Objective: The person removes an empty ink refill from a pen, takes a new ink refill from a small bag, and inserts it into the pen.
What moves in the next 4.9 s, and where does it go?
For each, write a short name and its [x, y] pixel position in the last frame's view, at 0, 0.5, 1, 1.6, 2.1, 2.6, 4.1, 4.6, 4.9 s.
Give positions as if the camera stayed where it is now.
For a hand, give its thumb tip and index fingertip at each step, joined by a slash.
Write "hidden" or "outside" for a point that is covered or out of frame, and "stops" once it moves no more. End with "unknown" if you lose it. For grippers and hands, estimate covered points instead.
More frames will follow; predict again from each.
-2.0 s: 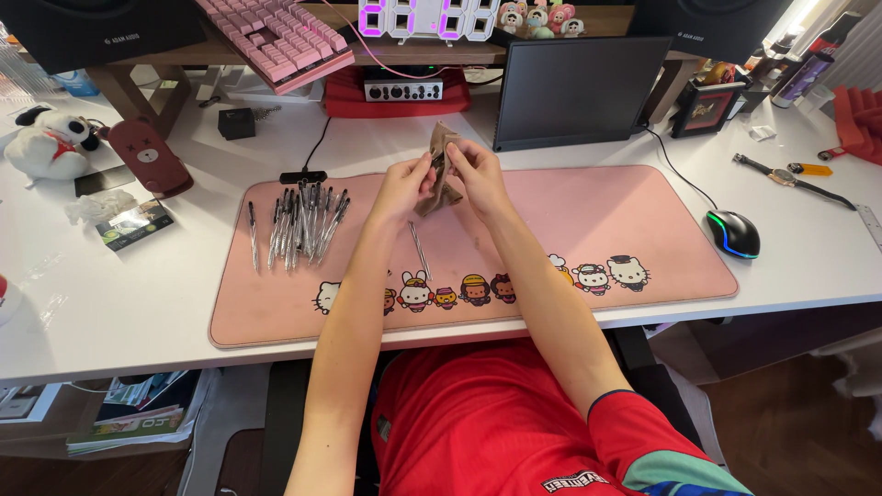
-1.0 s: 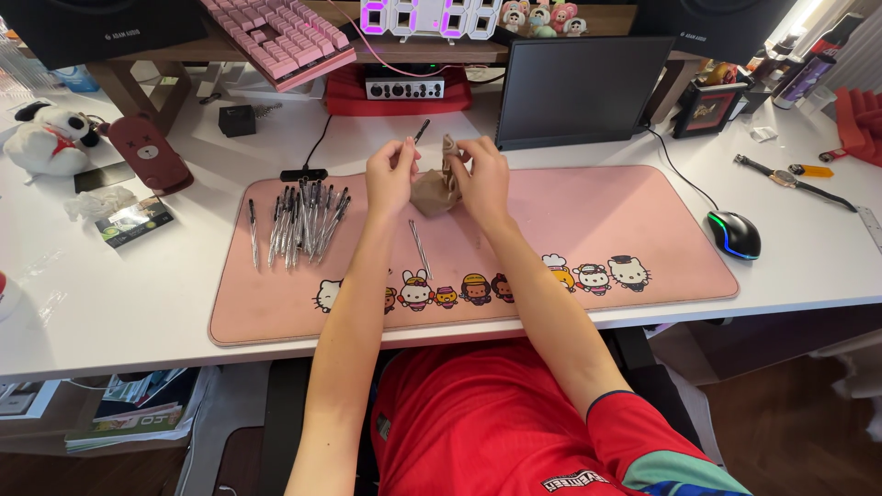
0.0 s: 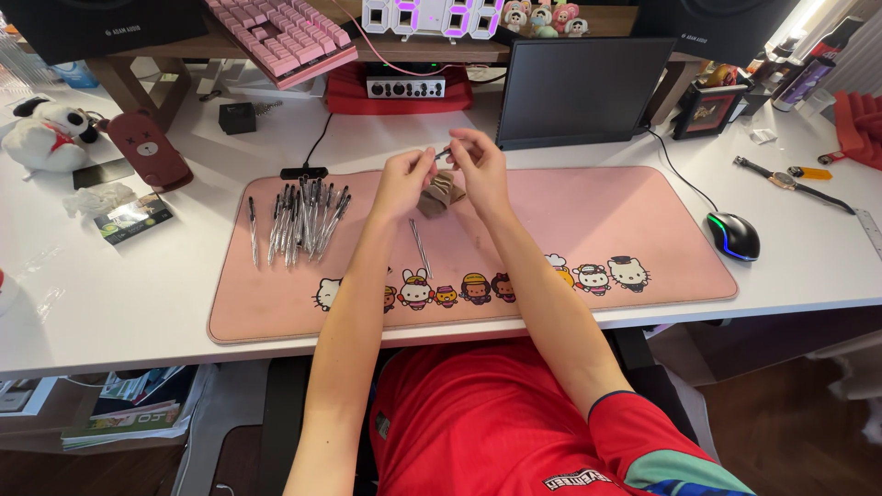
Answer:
clear gel pen: hidden hidden hidden [461, 157] [463, 156] [463, 156] [440, 167] stops
black pen tip piece: [442, 153] [453, 155] [453, 155] [486, 139] [485, 139] [487, 139] hidden hidden hidden
left hand: [432, 149]/[436, 174] [395, 167]/[387, 177] [388, 190]/[382, 195] [442, 172]/[443, 171] stops
right hand: [454, 142]/[451, 131] [464, 140]/[464, 131] [465, 139]/[465, 134] [500, 121]/[500, 124] [501, 119]/[503, 127] [498, 122]/[501, 130] [470, 133]/[469, 125] [453, 145]/[464, 124] [450, 147]/[464, 133]

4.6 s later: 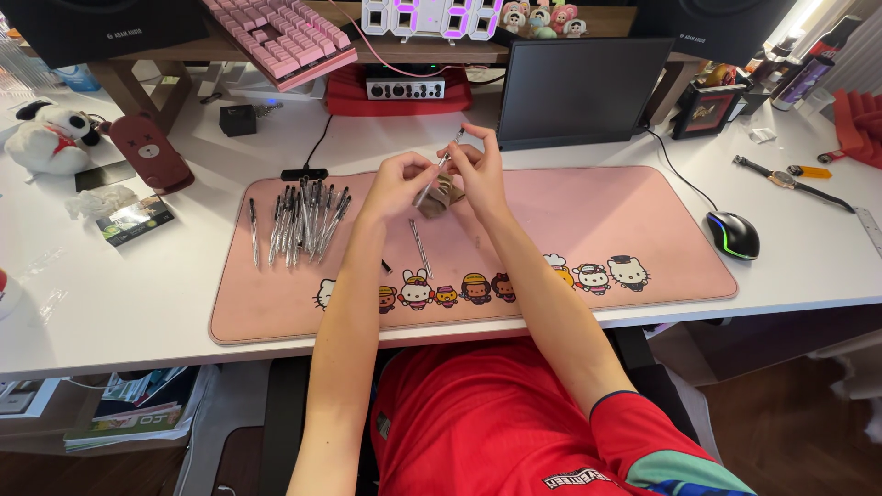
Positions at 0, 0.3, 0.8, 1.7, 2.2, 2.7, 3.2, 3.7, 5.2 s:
clear gel pen: [438, 169] [439, 171] [440, 170] [441, 168] [445, 165] [443, 166] [443, 147] stops
left hand: [438, 169]/[439, 169] [438, 172]/[438, 171] [441, 170]/[440, 169] [443, 169]/[441, 170] [422, 141]/[441, 162] [414, 139]/[441, 162] [360, 123]/[414, 135] [369, 121]/[414, 135] [377, 127]/[416, 142]
right hand: [452, 146]/[463, 125] [449, 148]/[463, 133] [450, 147]/[461, 129] [445, 150]/[460, 125] [459, 142]/[470, 128] [459, 141]/[468, 129] [465, 136]/[483, 127] [464, 137]/[482, 132] [467, 132]/[457, 138]

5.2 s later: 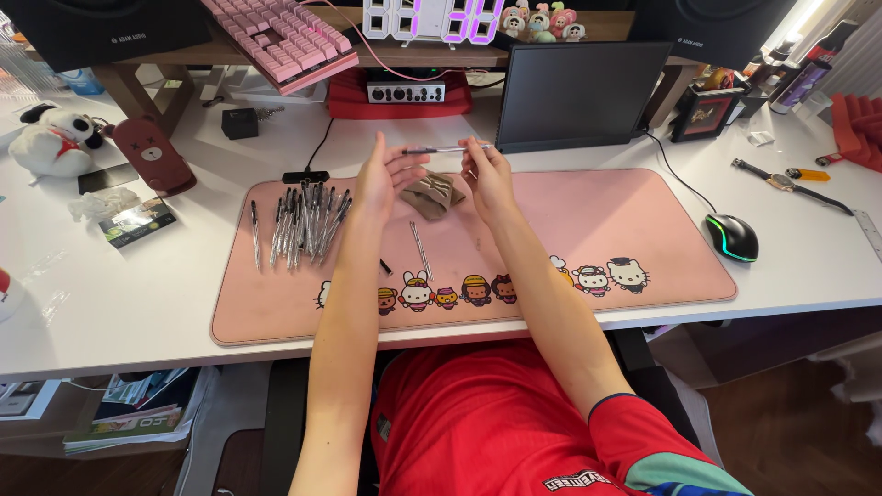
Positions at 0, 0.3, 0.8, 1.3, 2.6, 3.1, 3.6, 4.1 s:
clear gel pen: [446, 149] [421, 144] [426, 166] [439, 167] [442, 156] [264, 171] [263, 230] [253, 235]
clear empty pen barrel: hidden hidden hidden hidden hidden [525, 226] [521, 206] hidden
left hand: [379, 131]/[418, 146] [406, 136]/[414, 143] [425, 146]/[434, 149] [432, 156]/[438, 165] [442, 176]/[438, 165] [269, 204]/[261, 200] [289, 225]/[270, 231] [453, 182]/[451, 183]
right hand: [469, 136]/[459, 142] [456, 143]/[451, 143] [448, 145]/[431, 151] [458, 145]/[444, 145] [441, 160]/[443, 144] [535, 206]/[546, 207] [525, 208]/[533, 204] [440, 148]/[439, 151]

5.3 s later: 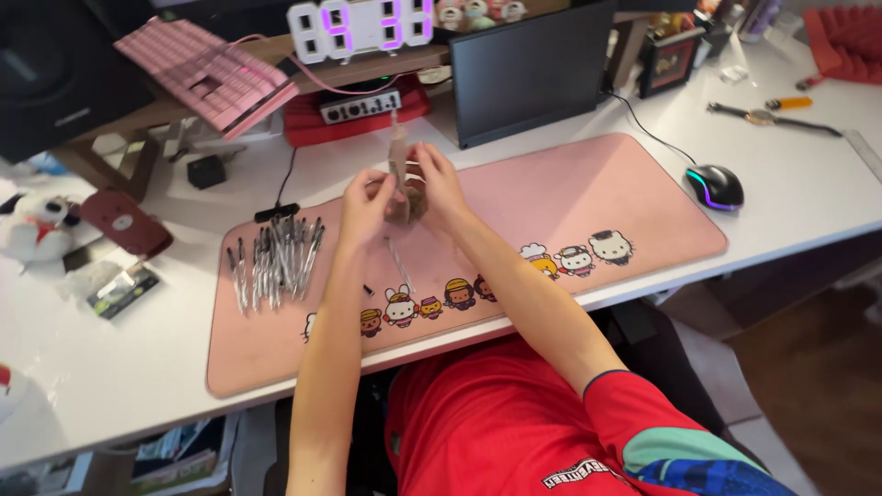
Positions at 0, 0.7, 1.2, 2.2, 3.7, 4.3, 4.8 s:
brown cloth pouch: [405, 186] [405, 191] [396, 194] [411, 191] [410, 191] [423, 181] [421, 181]
clear empty pen barrel: [394, 131] [400, 156] [380, 153] [413, 147] [410, 150] [399, 175] [397, 176]
left hand: [396, 177]/[395, 174] [396, 195]/[379, 193] [393, 196]/[374, 192] [403, 198]/[393, 199] [390, 196]/[386, 202] [380, 182]/[383, 187] [380, 185]/[381, 191]
right hand: [416, 144]/[404, 152] [401, 171]/[397, 178] [389, 176]/[383, 183] [400, 170]/[397, 177] [397, 166]/[396, 177] [437, 144]/[435, 149] [427, 148]/[429, 154]

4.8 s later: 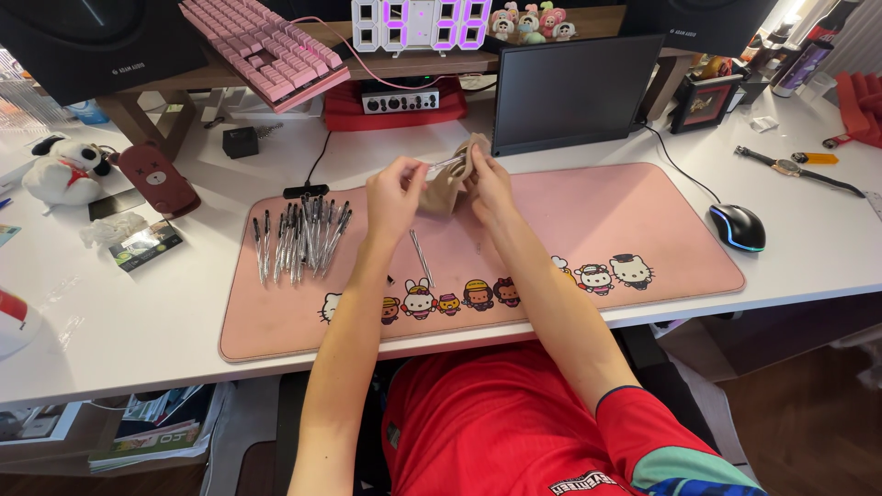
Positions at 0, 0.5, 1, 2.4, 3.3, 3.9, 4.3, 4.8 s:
clear empty pen barrel: [445, 161] [454, 163] [447, 160] [449, 164] [389, 144] [438, 163] [436, 166] [446, 166]
left hand: [427, 167]/[426, 173] [440, 172]/[439, 177] [427, 164]/[428, 172] [431, 166]/[430, 171] [396, 148]/[402, 141] [436, 171]/[435, 173] [437, 175]/[432, 175] [440, 181]/[434, 180]
right hand: [471, 143]/[470, 149] [480, 142]/[472, 146] [480, 144]/[476, 147] [472, 145]/[470, 149] [447, 151]/[444, 159] [448, 147]/[442, 160] [444, 152]/[436, 164] [461, 144]/[451, 152]

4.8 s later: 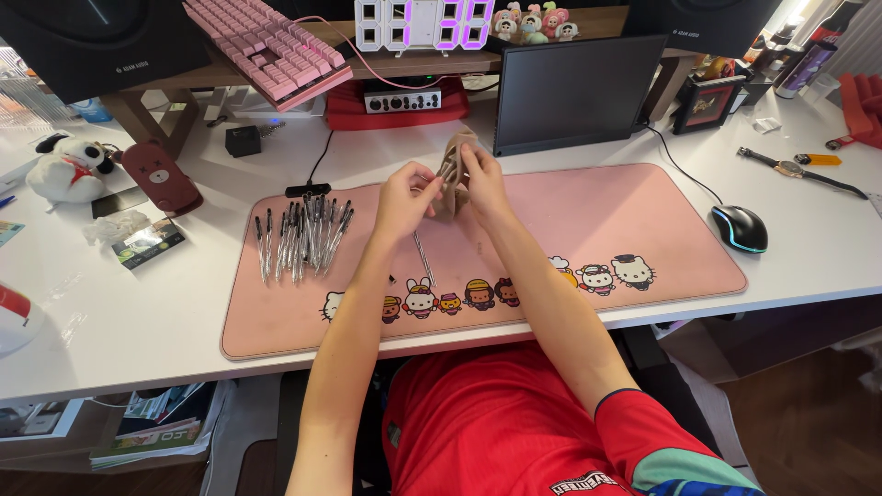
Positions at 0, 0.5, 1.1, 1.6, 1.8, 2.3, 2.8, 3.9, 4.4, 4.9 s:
brown cloth pouch: [455, 174] [456, 175] [447, 182] [447, 182] [447, 182] [442, 185] [439, 185] [455, 178] [444, 184] [439, 196]
clear empty pen barrel: [446, 167] [450, 165] [441, 164] [442, 164] [443, 165] [433, 159] [435, 151] [448, 165] [444, 164] [408, 138]
left hand: [441, 181]/[435, 180] [436, 183]/[433, 181] [438, 178]/[435, 178] [436, 176]/[433, 175] [435, 177]/[432, 175] [422, 170]/[419, 168] [424, 168]/[419, 168] [437, 183]/[435, 181] [434, 177]/[433, 176] [403, 156]/[403, 156]
right hand: [462, 145]/[452, 152] [470, 143]/[463, 150] [453, 148]/[446, 160] [458, 146]/[449, 156] [458, 145]/[451, 156] [456, 145]/[451, 158] [448, 151]/[445, 160] [472, 144]/[468, 158] [446, 154]/[450, 166] [453, 164]/[453, 157]

